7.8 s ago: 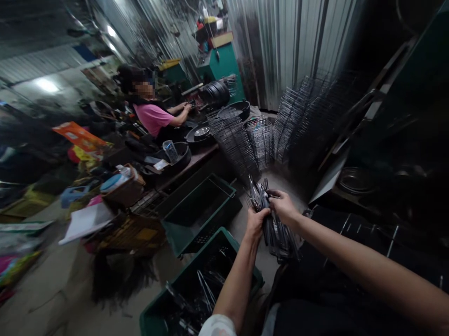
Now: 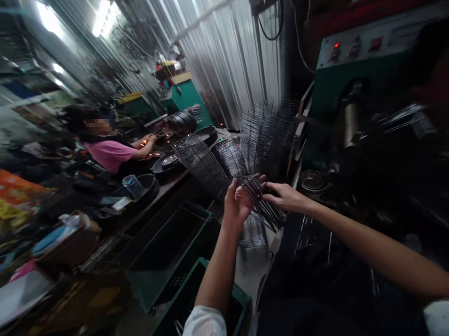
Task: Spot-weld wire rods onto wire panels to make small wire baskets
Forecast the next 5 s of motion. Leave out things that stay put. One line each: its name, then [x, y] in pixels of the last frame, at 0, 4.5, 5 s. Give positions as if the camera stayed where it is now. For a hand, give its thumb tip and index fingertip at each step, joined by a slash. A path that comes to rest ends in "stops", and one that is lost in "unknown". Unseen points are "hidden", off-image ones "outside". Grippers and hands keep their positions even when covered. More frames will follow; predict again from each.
bundle of rectangular wire frames: [261, 201] outside outside
wire grid panel: [326, 247] [348, 274] [333, 240]
left hand: [235, 179]/[258, 176] outside outside
right hand: [263, 198]/[258, 191] [378, 250]/[373, 253] outside/[444, 194]

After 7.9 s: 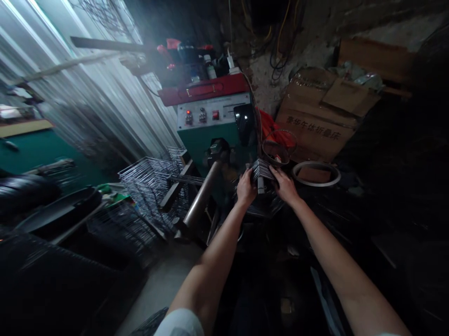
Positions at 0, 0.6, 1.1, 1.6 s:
bundle of rectangular wire frames: [262, 179] [265, 190] [256, 195] [256, 195]
left hand: [253, 185]/[253, 168] [254, 216]/[241, 190] outside/[144, 335] outside
right hand: [275, 182]/[271, 167] [284, 203]/[287, 183] outside outside

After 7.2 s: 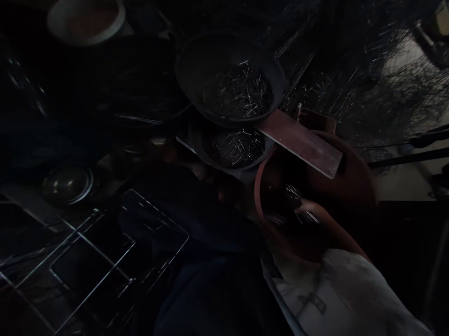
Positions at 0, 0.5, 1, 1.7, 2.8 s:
bundle of short bent wire rods: hidden [303, 216] [308, 226] hidden hidden

